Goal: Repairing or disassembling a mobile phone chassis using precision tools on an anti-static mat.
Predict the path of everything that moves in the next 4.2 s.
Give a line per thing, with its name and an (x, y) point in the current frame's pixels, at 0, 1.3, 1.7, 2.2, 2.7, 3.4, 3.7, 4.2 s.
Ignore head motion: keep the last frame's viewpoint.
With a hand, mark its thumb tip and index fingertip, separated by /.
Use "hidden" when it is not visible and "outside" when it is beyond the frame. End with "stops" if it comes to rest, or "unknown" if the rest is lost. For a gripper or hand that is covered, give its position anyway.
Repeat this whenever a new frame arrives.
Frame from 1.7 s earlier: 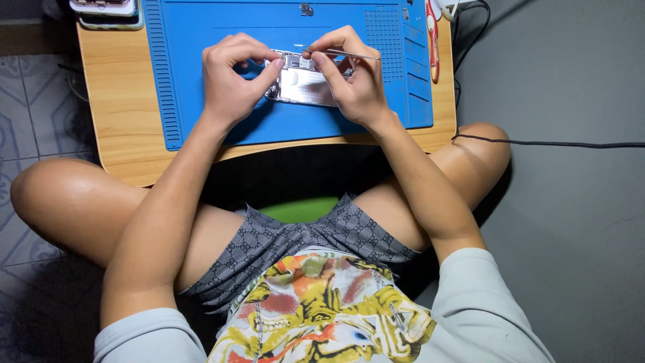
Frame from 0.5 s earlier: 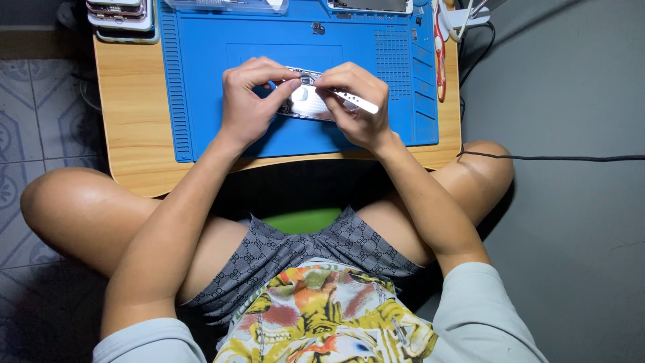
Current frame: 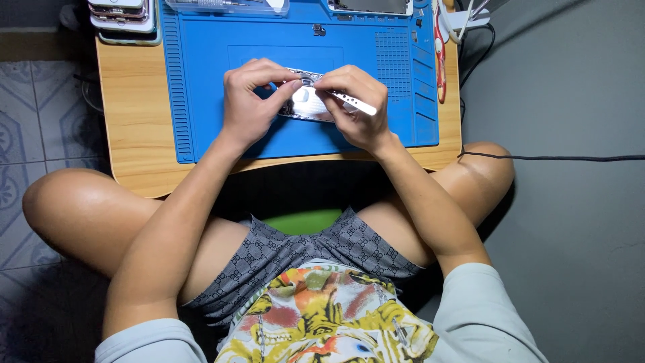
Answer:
metal tweezers: (345, 98) (343, 85) (341, 79) (343, 60) stops
right hand: (318, 96)/(317, 86) (314, 87)/(311, 80) (315, 82)/(311, 76) (320, 71)/(313, 67) stops

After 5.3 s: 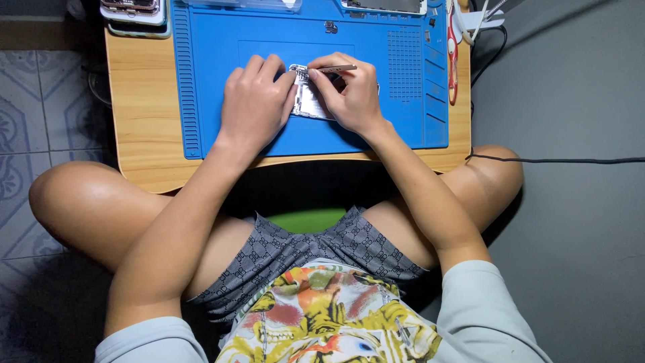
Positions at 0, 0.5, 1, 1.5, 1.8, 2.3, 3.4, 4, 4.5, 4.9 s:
metal tweezers: (331, 69) (329, 70) (331, 69) (329, 71) (328, 70) (330, 71) (415, 41) stops
left hand: (291, 81)/(285, 78) (291, 80)/(286, 73) (291, 81)/(287, 73) (290, 79)/(286, 73) (290, 80)/(286, 74) (290, 81)/(286, 75) (290, 83)/(287, 77) (310, 112)/(289, 71) (307, 111)/(287, 69) (306, 109)/(286, 68)
right hand: (313, 73)/(308, 68) (313, 73)/(307, 70) (313, 73)/(308, 69) (313, 73)/(308, 69) (313, 74)/(308, 70) (314, 74)/(309, 70) (416, 46)/(419, 36) (414, 46)/(418, 38) (412, 49)/(418, 37) (410, 50)/(417, 38)

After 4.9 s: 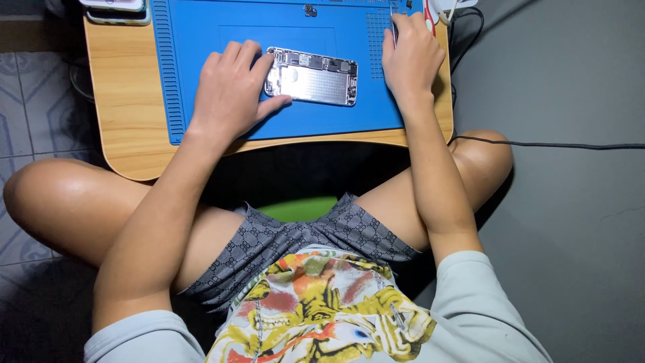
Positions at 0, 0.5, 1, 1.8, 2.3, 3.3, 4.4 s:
metal tweezers: (393, 24) (396, 30) (400, 36) stops
blue precision screwdriver: hidden hidden outside (295, 16) (293, 18) (287, 30) (285, 30)
right hand: (391, 30)/(397, 17) (358, 10)/outside outside (291, 18)/(293, 13) (292, 27)/outside (284, 43)/(295, 8) (283, 43)/(290, 9)

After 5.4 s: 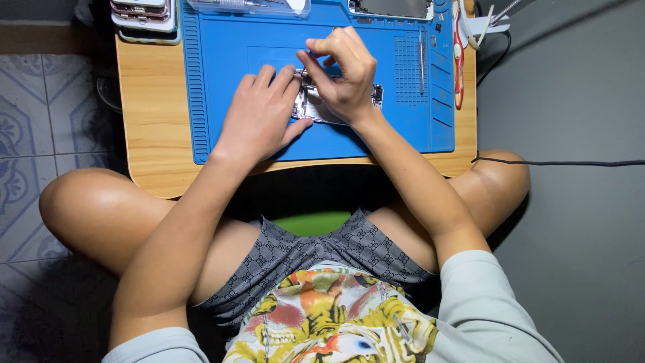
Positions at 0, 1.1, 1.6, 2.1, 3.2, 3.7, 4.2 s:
blue precision screwdriver: (307, 57) (303, 58) (307, 56) (307, 54) (375, 83) (373, 89) (358, 112)
left hand: (309, 115)/(290, 79) (309, 116)/(293, 75) (309, 113)/(293, 71) (309, 114)/(292, 70) (311, 116)/(299, 74) (310, 114)/(302, 75) (295, 83)/(294, 67)
right hand: (299, 52)/(305, 51) (298, 59)/(298, 45) (301, 54)/(301, 43) (302, 53)/(302, 43) (383, 86)/(378, 81) (372, 96)/(373, 89) (354, 132)/(348, 115)

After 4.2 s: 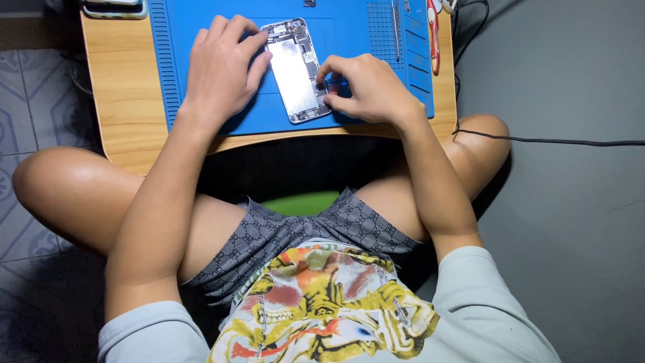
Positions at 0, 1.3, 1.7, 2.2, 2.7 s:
blue precision screwdriver: (332, 79) (341, 53) (346, 51) (347, 24) outside
left hand: (266, 51)/(262, 34) (278, 54)/(279, 39) (274, 52)/(277, 36) (269, 56)/(274, 34) (273, 62)/(267, 50)
right hand: (329, 99)/(321, 82) (340, 47)/(342, 41) (348, 43)/(352, 42) (357, 30)/(354, 21) outside

